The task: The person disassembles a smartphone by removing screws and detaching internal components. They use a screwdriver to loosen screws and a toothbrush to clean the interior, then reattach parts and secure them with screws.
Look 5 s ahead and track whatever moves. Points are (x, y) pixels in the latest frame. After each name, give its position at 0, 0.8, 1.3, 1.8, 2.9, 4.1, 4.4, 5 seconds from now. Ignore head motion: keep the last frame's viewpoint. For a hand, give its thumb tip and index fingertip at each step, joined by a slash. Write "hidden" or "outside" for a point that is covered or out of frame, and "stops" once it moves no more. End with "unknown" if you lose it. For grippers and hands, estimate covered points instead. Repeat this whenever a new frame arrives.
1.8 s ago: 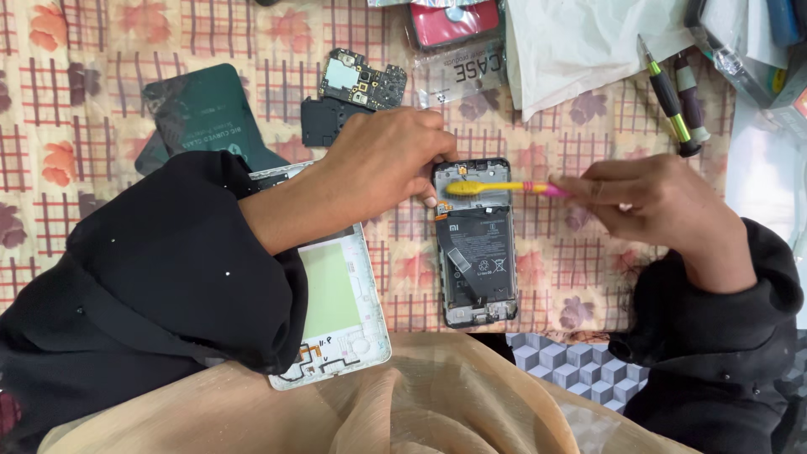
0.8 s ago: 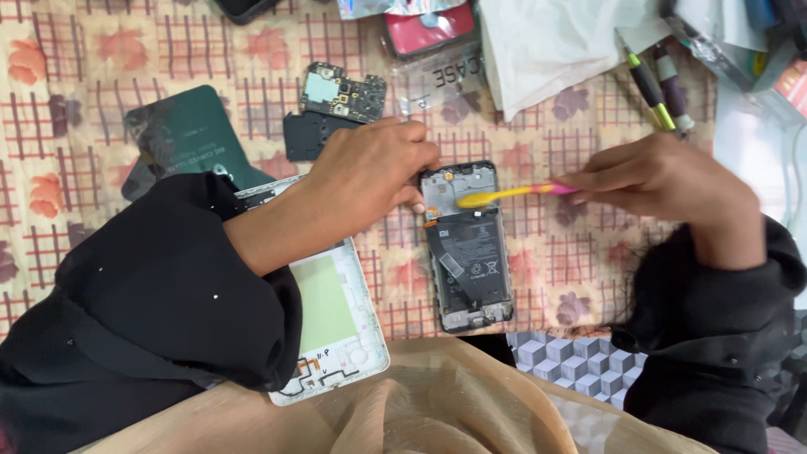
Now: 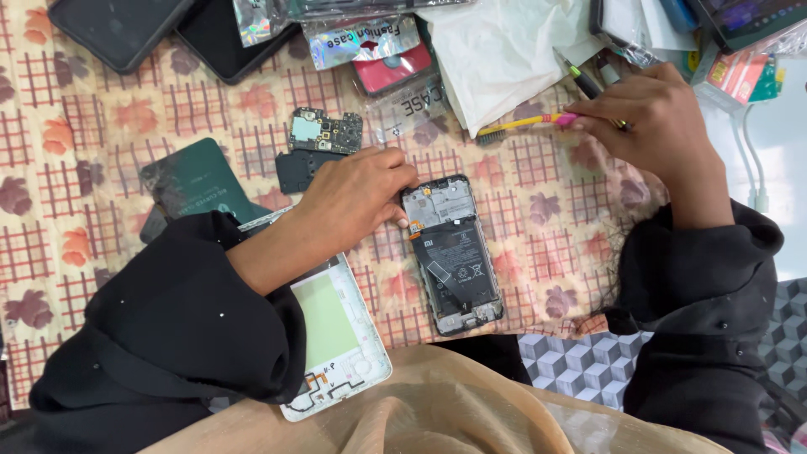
yellow and pink toothbrush: (570, 120) (553, 125) stops
phone circuit board: (325, 131) (330, 137) (436, 196) (448, 203) stops
left hand: (401, 222)/(407, 187) (326, 167)/(328, 123) (432, 230)/(412, 181) (439, 218)/(443, 187) (434, 222)/(436, 202) stops
right hand: (575, 125)/(582, 112) (526, 176)/(522, 164) (505, 191)/(505, 183) (504, 192)/(494, 180) (460, 225)/(466, 216) (467, 211)/(463, 214) (474, 217)/(467, 216) (472, 222)/(459, 221)

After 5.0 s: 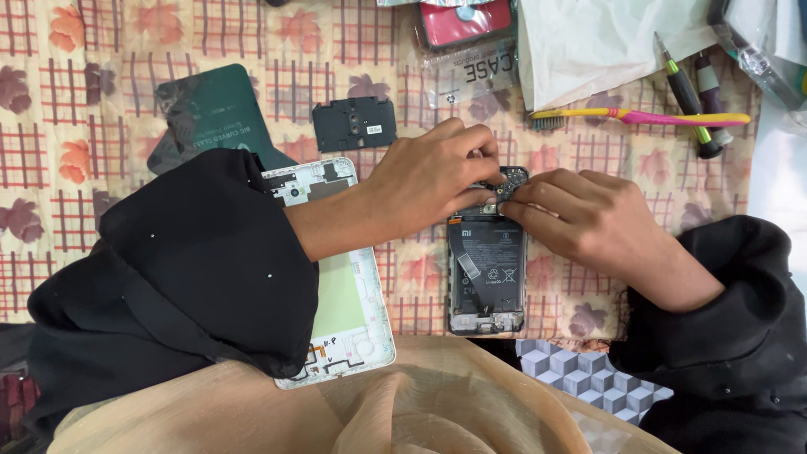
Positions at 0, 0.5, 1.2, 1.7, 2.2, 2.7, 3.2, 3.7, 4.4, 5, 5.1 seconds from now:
left hand: (487, 204)/(488, 182) (488, 202)/(494, 182) (483, 218)/(484, 213) (474, 219)/(494, 214) (483, 218)/(488, 215) (482, 219)/(491, 215) (481, 209)/(489, 205) (466, 209)/(463, 197) (463, 214)/(462, 204) (448, 209)/(451, 203) (448, 210)/(453, 204)
right hand: (528, 212)/(514, 208) (527, 205)/(512, 206) (533, 205)/(517, 204) (534, 184)/(531, 192) (534, 181)/(528, 196) (533, 203)/(512, 211) (523, 213)/(508, 212) (529, 216)/(508, 222) (514, 244)/(489, 241) (505, 247)/(472, 224) (503, 242)/(470, 220)

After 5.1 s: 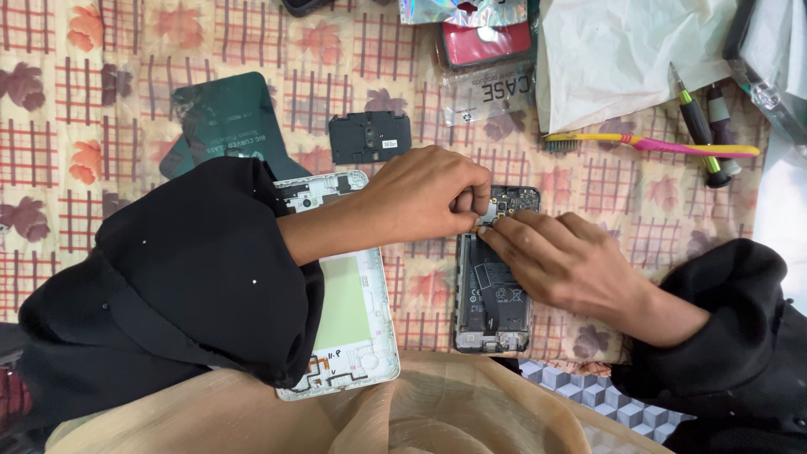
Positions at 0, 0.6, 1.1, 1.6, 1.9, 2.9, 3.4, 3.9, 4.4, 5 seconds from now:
yellow and pink toothbrush: (652, 144) (652, 144) (652, 144) (652, 144) (652, 144) (652, 144) (674, 146) (685, 187) (676, 180) (676, 180)
black plastic motherboard cover: (369, 137) (369, 137) (369, 137) (386, 146) (397, 153) (503, 210) (505, 209) (502, 209) stops
green and black screwdriver: (697, 126) (697, 126) (697, 126) (697, 126) (697, 126) (697, 126) (697, 126) (704, 116) (706, 158) (709, 234)
left hand: (465, 218)/(470, 212) (463, 219)/(470, 213) (482, 209)/(485, 202) (369, 178)/(370, 122) (399, 151)/(397, 108) (483, 241)/(494, 174) (487, 246)/(504, 182) (487, 243)/(497, 183) (484, 238)/(501, 198) (483, 240)/(503, 212)
right hand: (517, 252)/(486, 229) (518, 262)/(484, 231) (503, 250)/(487, 231) (514, 244)/(497, 243) (529, 239)/(516, 238) (688, 154)/(716, 137) (697, 181)/(748, 170) (719, 162)/(741, 163) (711, 200)/(734, 188) (694, 244)/(720, 221)

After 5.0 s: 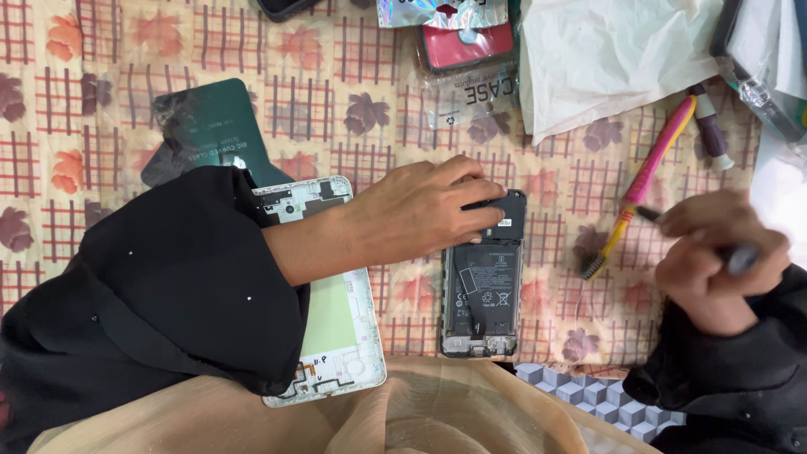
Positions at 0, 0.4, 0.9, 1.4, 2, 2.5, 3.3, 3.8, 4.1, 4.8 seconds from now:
green and black screwdriver: (694, 236) (651, 230) (590, 218) (561, 217) (572, 221) (573, 225) (551, 215) (547, 230) (542, 204) (553, 210)
left hand: (475, 244)/(494, 216) (459, 219)/(494, 227) (455, 269)/(496, 232) (450, 285)/(486, 231) (450, 293)/(491, 234) (452, 295)/(489, 232) (449, 299)/(489, 236) (459, 287)/(495, 227) (518, 438)/(559, 406) (508, 292)/(513, 285)
right hand: (685, 246)/(710, 222) (683, 215)/(728, 191) (603, 224)/(660, 218) (583, 235)/(640, 221) (594, 227)/(651, 228) (588, 244)/(643, 236) (529, 242)/(567, 200) (527, 244)/(575, 225) (537, 233)/(569, 198) (517, 250)/(574, 210)

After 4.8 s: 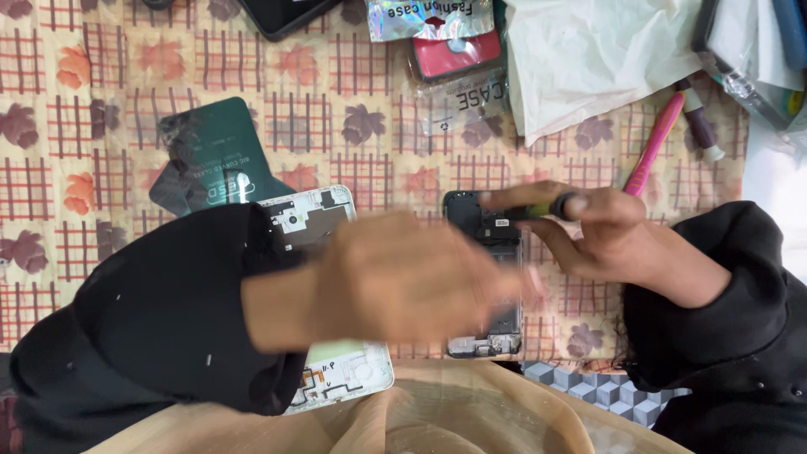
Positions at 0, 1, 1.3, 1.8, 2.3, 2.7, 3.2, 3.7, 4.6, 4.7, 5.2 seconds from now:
green and black screwdriver: (533, 211) (535, 254) (536, 232) (543, 240) (555, 224) (544, 223) (550, 225) (570, 191) (546, 228) (552, 231) (558, 223)
left hand: (499, 292)/(504, 285) (473, 245)/(503, 176) (474, 244)/(486, 189) (472, 254)/(487, 191) (472, 249)/(485, 188) stops
right hand: (510, 248)/(561, 207) (517, 265)/(541, 268) (533, 238)/(562, 245) (532, 254)/(547, 241) (527, 235)/(584, 225) (543, 232)/(577, 228) (525, 226)/(565, 219) (526, 218)/(603, 172) (539, 239)/(571, 237) (538, 250)/(582, 243) (524, 239)/(590, 220)

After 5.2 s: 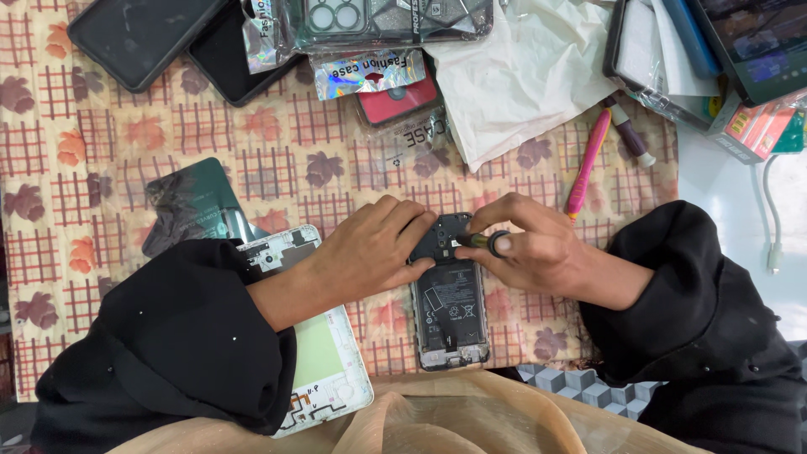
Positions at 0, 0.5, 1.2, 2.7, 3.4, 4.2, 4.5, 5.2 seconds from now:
black plastic motherboard cover: (444, 237) (444, 237) (444, 237) (444, 237) (439, 234) (433, 236) (417, 220) (338, 183)
green and black screwdriver: (478, 241) (488, 247) (478, 240) (483, 234) (495, 226) (541, 219) (512, 250) (514, 255)
left hand: (426, 271)/(427, 216) (426, 272)/(428, 214) (426, 266)/(426, 212) (422, 281)/(421, 213) (420, 265)/(418, 217) (410, 253)/(425, 216) (383, 224)/(401, 190) (392, 256)/(383, 207)
right hand: (460, 258)/(492, 236) (476, 253)/(502, 247) (466, 248)/(493, 236) (476, 244)/(501, 223) (480, 242)/(522, 221) (528, 249)/(539, 214) (499, 267)/(504, 238) (494, 260)/(482, 260)

